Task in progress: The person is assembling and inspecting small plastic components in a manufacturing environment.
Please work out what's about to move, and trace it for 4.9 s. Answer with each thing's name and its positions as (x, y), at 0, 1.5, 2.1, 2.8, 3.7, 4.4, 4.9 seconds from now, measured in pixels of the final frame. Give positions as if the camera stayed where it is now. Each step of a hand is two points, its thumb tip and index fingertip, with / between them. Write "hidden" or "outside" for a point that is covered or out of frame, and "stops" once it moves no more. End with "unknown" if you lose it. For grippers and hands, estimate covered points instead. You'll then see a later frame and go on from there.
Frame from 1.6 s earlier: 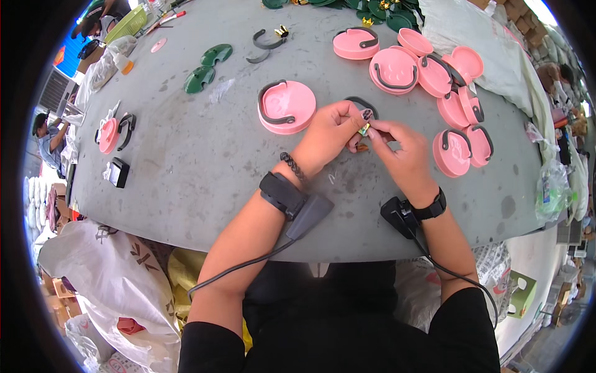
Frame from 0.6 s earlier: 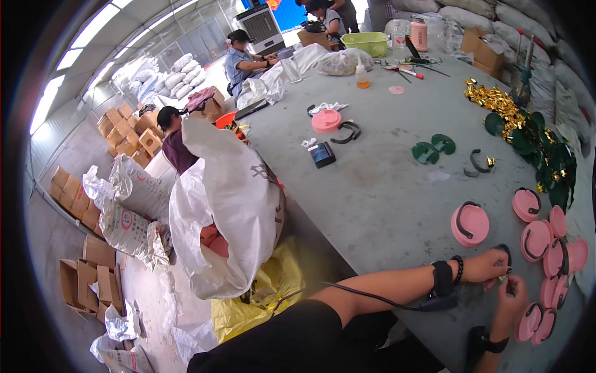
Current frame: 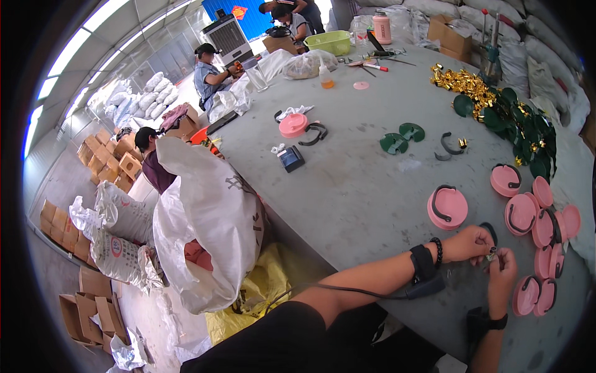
green and white candy wrapper: (492, 254) (489, 239) (489, 247) (488, 248) (498, 244) (497, 244) (494, 249)
left hand: (492, 250)/(491, 251) (491, 246)/(493, 238) (483, 251)/(493, 246) (481, 251)/(485, 251) (487, 245)/(496, 237) (490, 237)/(502, 233) (495, 239)/(501, 233)
right hand: (493, 256)/(495, 256) (495, 250)/(490, 252) (493, 252)/(492, 250) (493, 252)/(495, 248) (502, 249)/(501, 244) (494, 255)/(498, 253) (493, 255)/(496, 254)

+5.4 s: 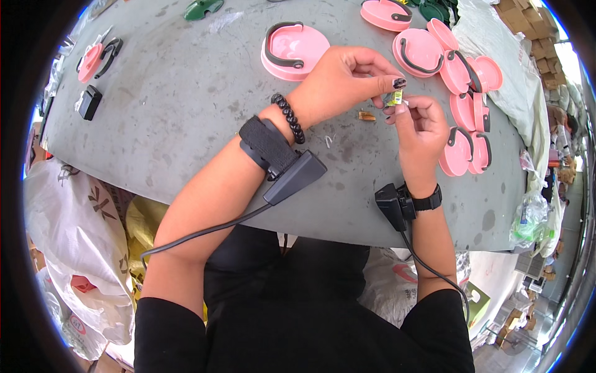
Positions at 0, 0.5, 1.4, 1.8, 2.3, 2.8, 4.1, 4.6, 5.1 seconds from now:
left hand: (395, 82)/(399, 78) (398, 84)/(401, 82) (396, 83)/(403, 80) (397, 82)/(404, 77) (396, 81)/(402, 79) (397, 81)/(398, 78) (398, 81)/(394, 79) (396, 81)/(379, 78) (395, 80)/(375, 79)
right hand: (396, 107)/(401, 103) (401, 104)/(405, 105) (402, 98)/(395, 99) (395, 98)/(384, 94) (386, 105)/(378, 104) (385, 110)/(378, 114) (390, 103)/(371, 104) (395, 101)/(376, 104) (381, 109)/(394, 103)

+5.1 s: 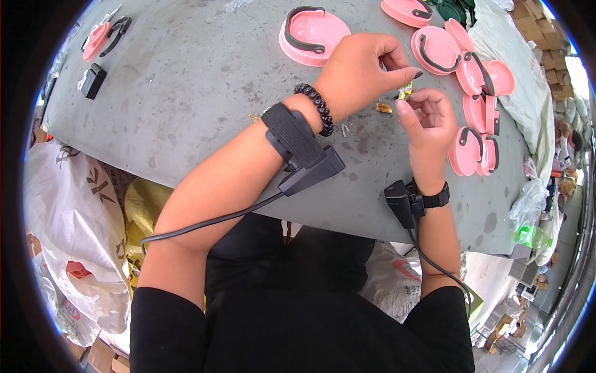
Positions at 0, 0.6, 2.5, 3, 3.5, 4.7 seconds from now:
left hand: (415, 75)/(395, 72) (412, 73)/(408, 73) (391, 88)/(399, 86) (390, 91)/(398, 92) (390, 91)/(399, 88) (382, 99)/(388, 89)
right hand: (399, 103)/(412, 98) (413, 96)/(419, 95) (422, 96)/(416, 96) (420, 92)/(408, 88) (421, 91)/(408, 85) (412, 90)/(401, 88)

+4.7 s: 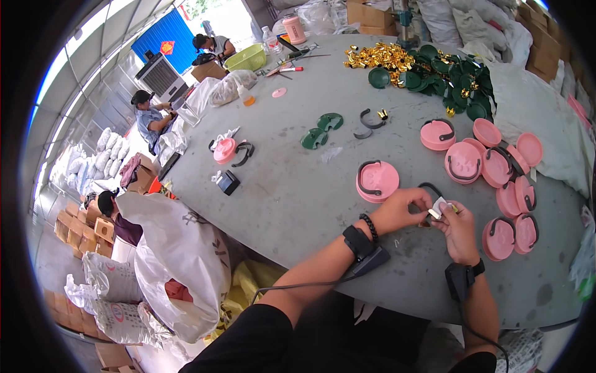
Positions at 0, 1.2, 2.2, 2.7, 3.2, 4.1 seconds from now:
green and white candy wrapper: (438, 209) (438, 204) (433, 204) (441, 197) hidden hidden
small white candy piece: (434, 214) (433, 207) (432, 190) (434, 190) hidden hidden
left hand: (425, 216)/(427, 208) (425, 208)/(426, 199) (423, 197)/(421, 189) (425, 196)/(422, 186) (331, 372)/(340, 368) outside
right hand: (445, 204)/(440, 204) (448, 202)/(442, 202) (435, 207)/(432, 207) (452, 201)/(444, 199) (463, 196)/(451, 201) (457, 198)/(447, 202)

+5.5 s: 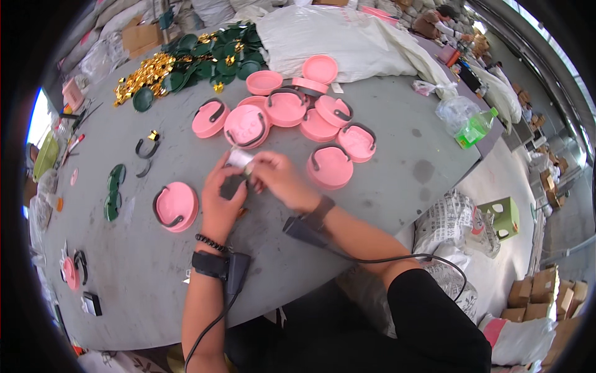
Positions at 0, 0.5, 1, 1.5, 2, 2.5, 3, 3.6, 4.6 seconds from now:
green and white candy wrapper: (239, 160) (408, 116) (408, 116) (408, 116) (408, 116) (408, 116) (408, 116) hidden hidden
pink round lid with dark handle: (176, 206) (176, 206) (176, 206) (183, 201) (190, 197) (181, 187) (156, 189) (159, 190) (133, 227)
dark curved plastic handle: (229, 175) (229, 175) (229, 175) (229, 175) (229, 175) (225, 171) (223, 181) (220, 167) (223, 166)
left hand: (241, 187)/(237, 177) (244, 186)/(243, 177) (234, 177)/(231, 168) (195, 173)/(175, 159) (202, 196)/(181, 173) (193, 196)/(167, 170) (128, 194)/(155, 175) (133, 195)/(157, 178) (139, 235)/(124, 227)
right hand: (253, 163)/(251, 168) (357, 107)/(348, 107) (298, 138)/(301, 133) (286, 145)/(283, 133) (261, 180)/(251, 159) (231, 178)/(224, 164) (231, 198)/(216, 178) (223, 181)/(233, 178) (220, 182)/(228, 180)

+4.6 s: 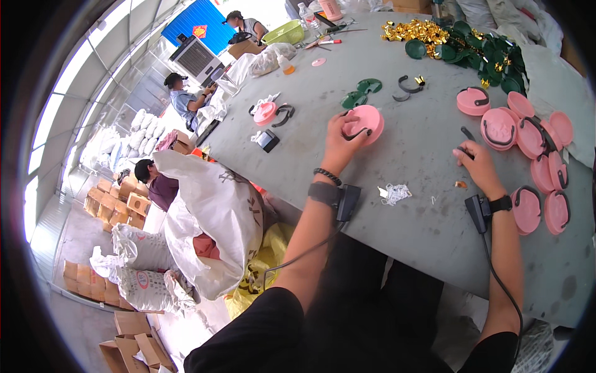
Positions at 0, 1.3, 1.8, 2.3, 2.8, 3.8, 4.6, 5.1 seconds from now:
pink round lid with dark handle: (362, 125) (516, 166) stops
left hand: (364, 133)/(356, 119) (399, 105)/(384, 89) (351, 141)/(354, 132) (208, 244)/(198, 238) (220, 229)/(207, 229) (197, 218)/(206, 222) (206, 219)/(203, 217) (210, 227)/(192, 221)
right hand: (456, 152)/(461, 156) (453, 150)/(460, 156) (465, 147)/(466, 152) (467, 144)/(469, 149) unknown

